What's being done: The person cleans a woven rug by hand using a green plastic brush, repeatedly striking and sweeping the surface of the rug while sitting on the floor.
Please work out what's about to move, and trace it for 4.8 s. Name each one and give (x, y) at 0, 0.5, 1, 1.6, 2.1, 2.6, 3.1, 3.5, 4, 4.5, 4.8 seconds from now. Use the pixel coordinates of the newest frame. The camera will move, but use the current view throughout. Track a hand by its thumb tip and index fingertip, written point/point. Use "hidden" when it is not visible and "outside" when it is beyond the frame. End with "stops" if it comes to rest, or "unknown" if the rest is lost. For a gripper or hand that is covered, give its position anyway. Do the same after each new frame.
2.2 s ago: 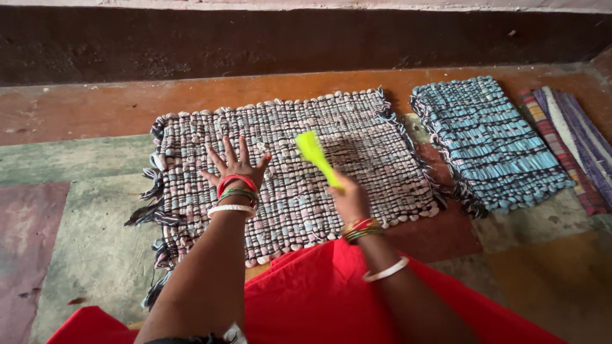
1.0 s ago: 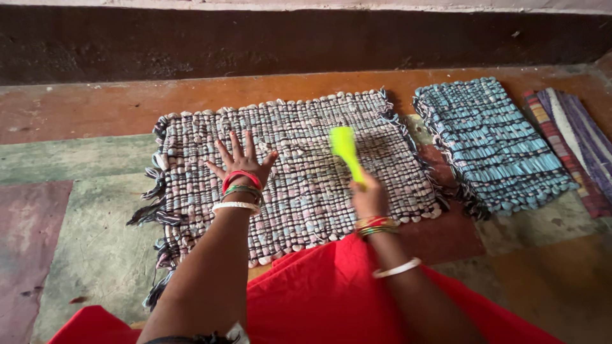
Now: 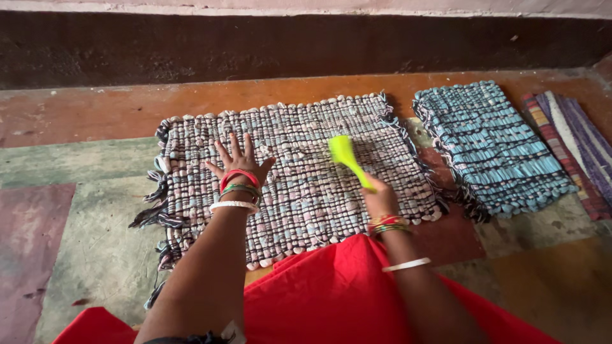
lime green plastic brush: (349, 160) (318, 160) (308, 157) (315, 154) (351, 151) (364, 153) (356, 156) (306, 161) (333, 154) (375, 153) (317, 157)
right hand: (361, 190)/(363, 174) (332, 189)/(334, 173) (326, 184)/(330, 168) (334, 187)/(335, 172) (358, 181)/(361, 169) (371, 180)/(372, 168) (365, 185)/(366, 174) (322, 190)/(321, 176) (342, 184)/(342, 172) (379, 180)/(382, 169) (330, 189)/(329, 175)

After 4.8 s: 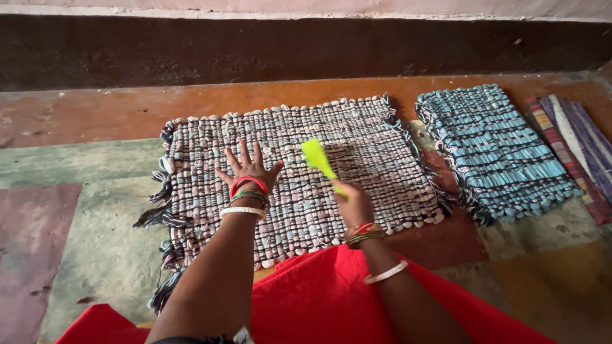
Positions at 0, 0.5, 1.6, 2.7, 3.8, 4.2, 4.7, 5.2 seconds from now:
lime green plastic brush: (321, 162) (325, 156) (380, 157) (349, 160) (318, 159) (383, 160) (358, 159) (315, 164)
right hand: (335, 195)/(334, 181) (338, 184)/(342, 173) (386, 187)/(388, 173) (361, 191)/(362, 179) (336, 190)/(336, 175) (385, 185)/(389, 173) (369, 188)/(372, 176) (333, 198)/(331, 185)

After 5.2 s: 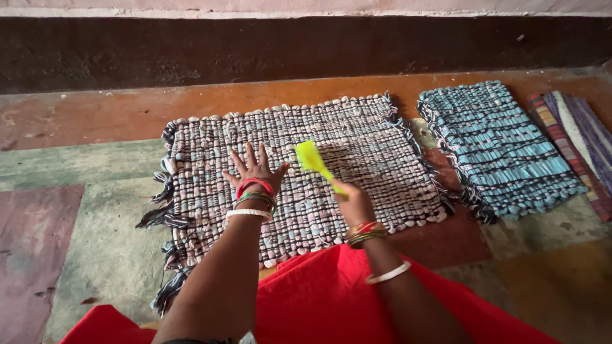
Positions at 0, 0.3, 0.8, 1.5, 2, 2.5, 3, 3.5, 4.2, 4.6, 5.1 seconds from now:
lime green plastic brush: (318, 164) (385, 159) (360, 160) (370, 157) (319, 160) (332, 155) (369, 155) (367, 157) (383, 158) (321, 162) (332, 156)
right hand: (336, 198)/(333, 185) (388, 185)/(392, 172) (372, 190)/(374, 177) (372, 188)/(374, 170) (335, 193)/(330, 179) (336, 184)/(342, 166) (368, 184)/(372, 170) (371, 184)/(376, 170) (386, 184)/(391, 171) (336, 194)/(334, 181) (345, 188)/(350, 175)

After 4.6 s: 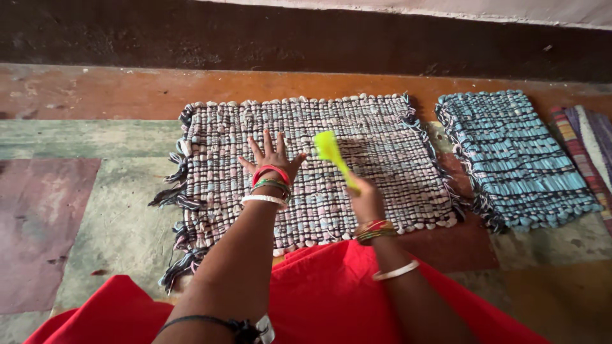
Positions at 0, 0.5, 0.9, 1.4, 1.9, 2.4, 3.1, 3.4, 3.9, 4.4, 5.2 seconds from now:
lime green plastic brush: (335, 157) (347, 152) (398, 157) (365, 155) (322, 154) (376, 151) (365, 150) (374, 155) (337, 154) (345, 150) (340, 154)
right hand: (348, 190)/(347, 177) (357, 185)/(364, 172) (401, 185)/(407, 172) (375, 186)/(378, 171) (339, 188)/(341, 172) (377, 182)/(381, 171) (368, 181)/(373, 168) (380, 186)/(388, 172) (349, 187)/(353, 172) (353, 183)/(359, 168) (348, 188)/(352, 172)

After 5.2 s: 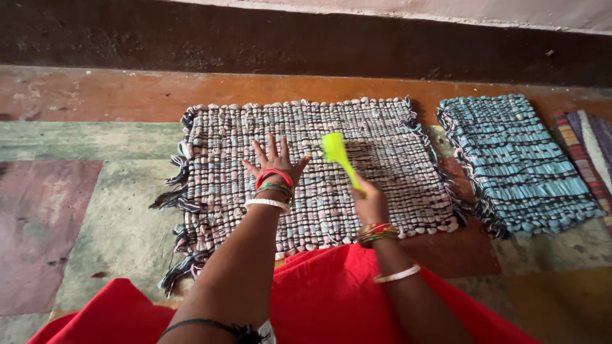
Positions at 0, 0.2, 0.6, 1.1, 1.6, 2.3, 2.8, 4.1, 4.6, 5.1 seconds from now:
lime green plastic brush: (341, 158) (388, 160) (339, 154) (393, 156) (399, 160) (401, 161) (380, 158) (372, 157) (345, 155) (359, 150)
right hand: (350, 191)/(354, 176) (393, 189)/(399, 176) (350, 187)/(353, 172) (393, 184)/(397, 174) (400, 188)/(407, 176) (403, 187)/(410, 176) (385, 188)/(389, 175) (380, 185)/(385, 172) (352, 186)/(356, 171) (366, 184)/(373, 169)

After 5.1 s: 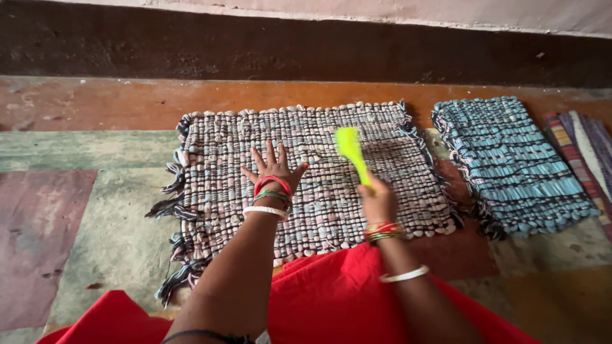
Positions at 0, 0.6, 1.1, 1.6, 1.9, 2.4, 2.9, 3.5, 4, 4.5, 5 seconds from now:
lime green plastic brush: (354, 154) (379, 157) (394, 161) (370, 160) (378, 156) (397, 163) (369, 159) (350, 159) (341, 155) (401, 161) (400, 164)
right hand: (361, 188)/(368, 173) (381, 186)/(385, 177) (396, 189)/(403, 178) (378, 189)/(383, 177) (380, 188)/(384, 177) (401, 188)/(407, 176) (377, 185)/(382, 173) (362, 191)/(366, 180) (354, 186)/(359, 172) (399, 189)/(407, 179) (401, 191)/(409, 180)

